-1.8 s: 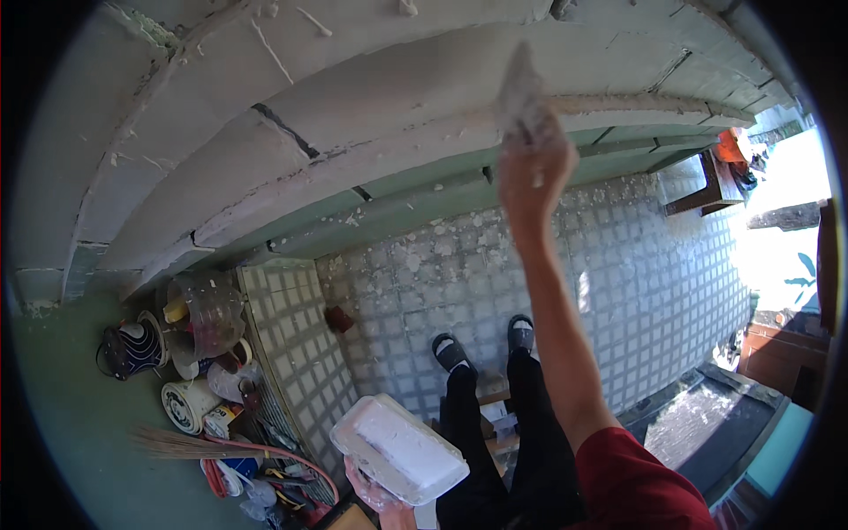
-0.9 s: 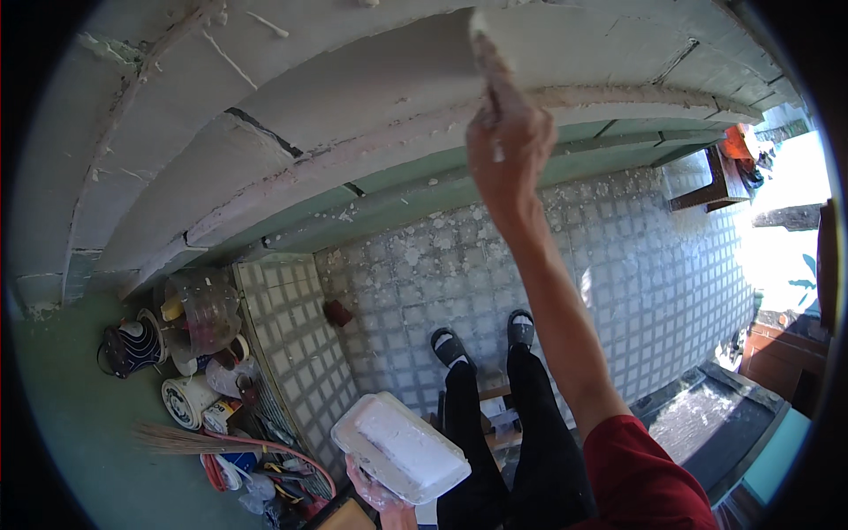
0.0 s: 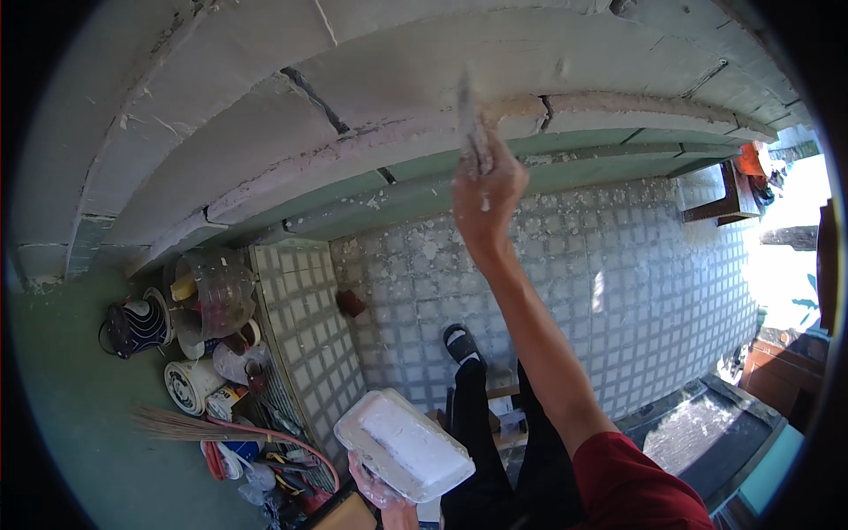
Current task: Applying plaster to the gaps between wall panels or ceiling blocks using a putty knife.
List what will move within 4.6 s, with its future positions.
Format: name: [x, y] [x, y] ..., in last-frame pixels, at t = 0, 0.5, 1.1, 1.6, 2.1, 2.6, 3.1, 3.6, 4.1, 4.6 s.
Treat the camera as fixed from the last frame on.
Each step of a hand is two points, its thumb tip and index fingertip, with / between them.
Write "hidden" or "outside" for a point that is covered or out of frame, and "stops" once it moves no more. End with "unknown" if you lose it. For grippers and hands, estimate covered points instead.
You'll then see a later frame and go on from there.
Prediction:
plaster-covered putty knife: [470, 117] [462, 84] [531, 109] [405, 107] [395, 117] [484, 72] [549, 84] [605, 82] [348, 112] [408, 104]
rectangular plastic plaster tub: [404, 444] [384, 445] [399, 444] [380, 437] [373, 429] [369, 427] [371, 423] [371, 429] [372, 436] [365, 443]
left hand: [346, 459]/[361, 428] [332, 467]/[335, 436] [339, 461]/[347, 432] [323, 450]/[339, 420] [313, 439]/[331, 410] [308, 434]/[329, 406] [321, 442]/[315, 407] [313, 439]/[333, 408] [312, 445]/[333, 417] [308, 453]/[326, 425]
right hand: [474, 148]/[479, 97] [422, 129]/[442, 91] [529, 147]/[525, 120] [424, 155]/[408, 102] [428, 153]/[413, 98] [475, 130]/[486, 73] [546, 123]/[556, 69] [598, 110]/[592, 97] [367, 147]/[345, 93] [407, 160]/[414, 103]

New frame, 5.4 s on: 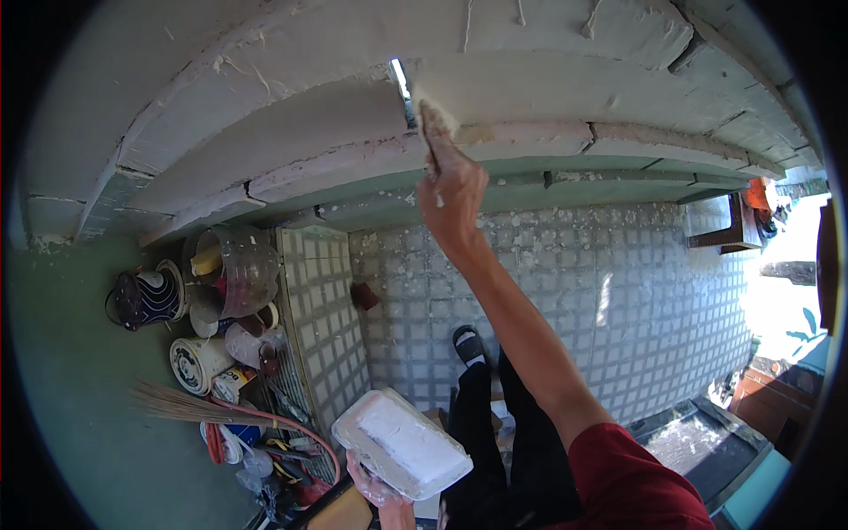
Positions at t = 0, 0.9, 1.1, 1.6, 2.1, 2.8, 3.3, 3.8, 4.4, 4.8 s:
plaster-covered putty knife: [431, 123] [374, 144] [485, 257] [688, 334] [658, 392] [304, 435] [242, 436] [219, 410] [193, 387] [183, 386]
rectangular plastic plaster tub: [401, 444] [419, 470] [423, 477] [457, 484] [376, 476] [213, 411] [225, 403] [245, 401] [207, 390] [207, 388]
right hand: [441, 160]/[442, 114] [394, 178]/[375, 130] [483, 291]/[481, 243] [712, 358]/[711, 309] [684, 417]/[693, 371] [334, 516]/[363, 402] [257, 476]/[266, 416] [229, 447]/[237, 376] [193, 406]/[200, 360] [181, 404]/[182, 353]

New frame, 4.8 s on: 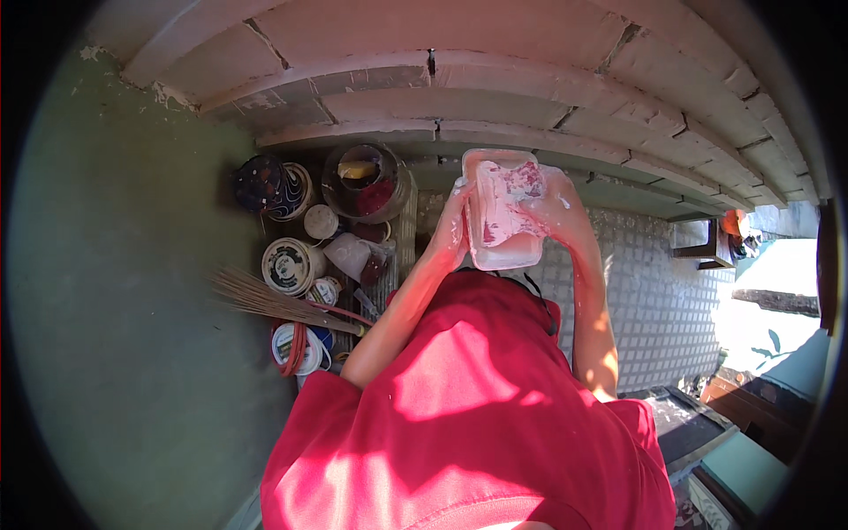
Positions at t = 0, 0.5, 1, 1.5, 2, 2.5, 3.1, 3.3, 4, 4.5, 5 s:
plaster-covered putty knife: [506, 199] [487, 205] [507, 198] [553, 166] [552, 125] [470, 111] [526, 112] [497, 109] [462, 103] [515, 116] [551, 123]
rectangular plastic plaster tub: [501, 209] [487, 210] [477, 204] [487, 188] [449, 220] [427, 256] [431, 283] [433, 292] [418, 297] [404, 301] [406, 301]
left hand: [465, 181]/[489, 181] [451, 179]/[479, 182] [441, 181]/[469, 178] [450, 179]/[462, 173] [417, 211]/[425, 206] [394, 249]/[404, 243] unknown
right hand: [520, 202]/[513, 181] [502, 210]/[491, 189] [529, 216]/[523, 189] [560, 188]/[561, 169] [540, 135]/[543, 132] [466, 125]/[480, 107] [515, 130]/[520, 116] [492, 131]/[501, 111] [459, 122]/[468, 99] [501, 139]/[514, 118] [533, 131]/[547, 115]

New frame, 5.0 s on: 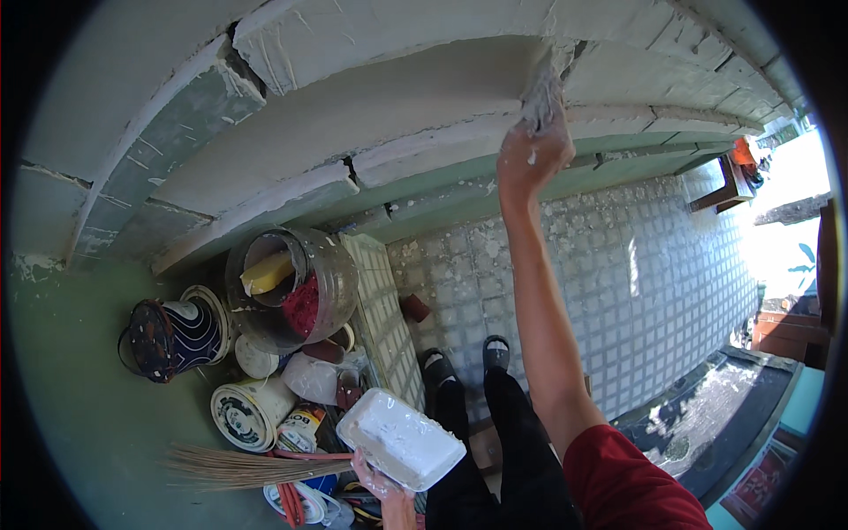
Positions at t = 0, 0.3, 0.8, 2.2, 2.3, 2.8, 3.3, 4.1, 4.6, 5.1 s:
plaster-covered putty knife: [543, 90] [327, 121] [475, 97] [339, 115] [307, 128] [379, 107] [339, 169] [321, 143] [505, 120] [268, 183]
rectangular plastic plaster tub: [400, 439] [396, 441] [398, 450] [384, 459] [383, 459] [375, 464] [369, 467] [363, 473] [374, 465] [379, 462]
left hand: [350, 453]/[365, 428] [347, 455]/[362, 432] [348, 466]/[362, 442] [336, 473]/[350, 449] [335, 474]/[349, 450] [329, 479]/[346, 455] [326, 485]/[342, 459] [323, 492]/[337, 466] [326, 484]/[342, 457] [331, 479]/[346, 452]
right hand: [515, 116]/[532, 78] [336, 160]/[315, 110] [470, 139]/[476, 93] [337, 159]/[330, 110] [309, 172]/[297, 122] [355, 139]/[360, 93] [322, 184]/[313, 139] [309, 174]/[305, 134] [479, 135]/[492, 104] [292, 204]/[273, 163]

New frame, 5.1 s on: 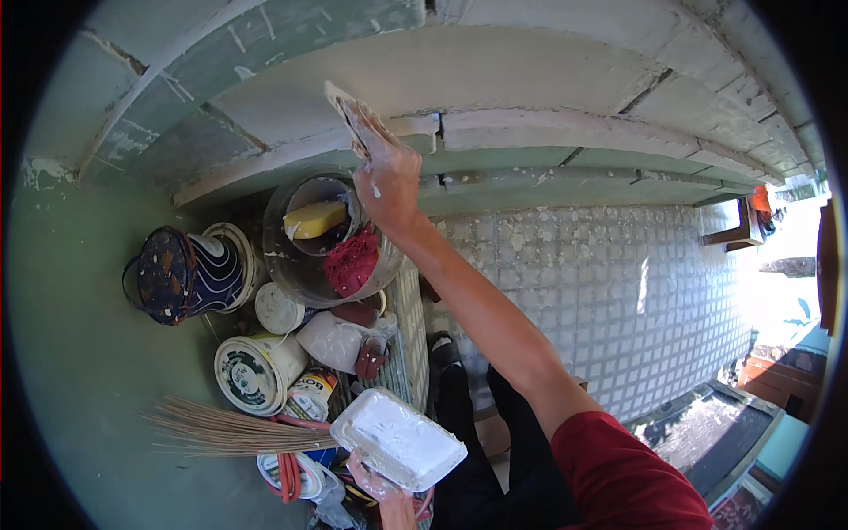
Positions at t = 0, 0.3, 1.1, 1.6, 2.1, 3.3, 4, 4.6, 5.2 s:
plaster-covered putty knife: [355, 119] [630, 106] [619, 93] [622, 112] [600, 103] [276, 147] [342, 226] [692, 432] [677, 475]
rectangular plastic plaster tub: [399, 440] [411, 435] [420, 435] [420, 439] [428, 441] [399, 456] [379, 461] [491, 463] [548, 433]
left hand: [348, 455]/[362, 427] [358, 447]/[373, 421] [369, 446]/[384, 421] [369, 453]/[380, 425] [378, 456]/[391, 427] [352, 473]/[366, 443] [330, 480]/[343, 444] [390, 506]/[446, 423] [429, 482]/[496, 364]
right hand: [373, 148]/[369, 100] [607, 124]/[608, 108] [588, 114]/[592, 101] [588, 133]/[602, 114] [579, 131]/[592, 107] [305, 179]/[287, 130] [355, 246]/[349, 212] [744, 419]/[738, 368] [725, 462]/[722, 405]

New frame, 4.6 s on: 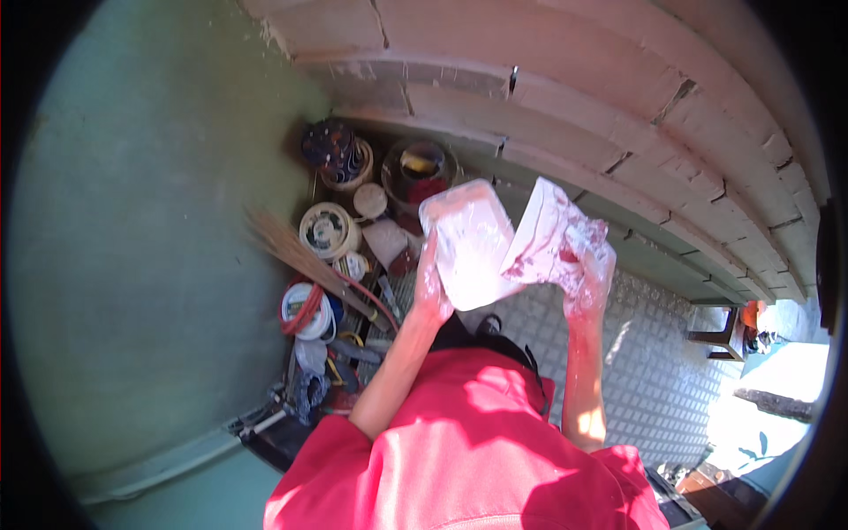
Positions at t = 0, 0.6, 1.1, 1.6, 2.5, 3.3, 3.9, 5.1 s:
plaster-covered putty knife: [547, 240] [531, 227] [504, 198] [509, 189] [537, 192] [557, 179] [572, 167] [590, 194]
rectangular plastic plaster tub: [472, 245] [496, 227] [492, 210] [496, 208] [519, 191] [530, 194] [538, 197] [540, 179]
left hand: [430, 236]/[462, 226] [459, 207]/[488, 203] [457, 181]/[482, 181] [461, 171]/[490, 174] [484, 158]/[510, 163] unknown
right hand: [574, 246]/[572, 228] [544, 218]/[546, 208] [525, 191]/[527, 183] [523, 179]/[530, 170] [553, 186]/[557, 174] [579, 178]/[577, 163] [593, 179]/[588, 159] [601, 238]/[591, 206]

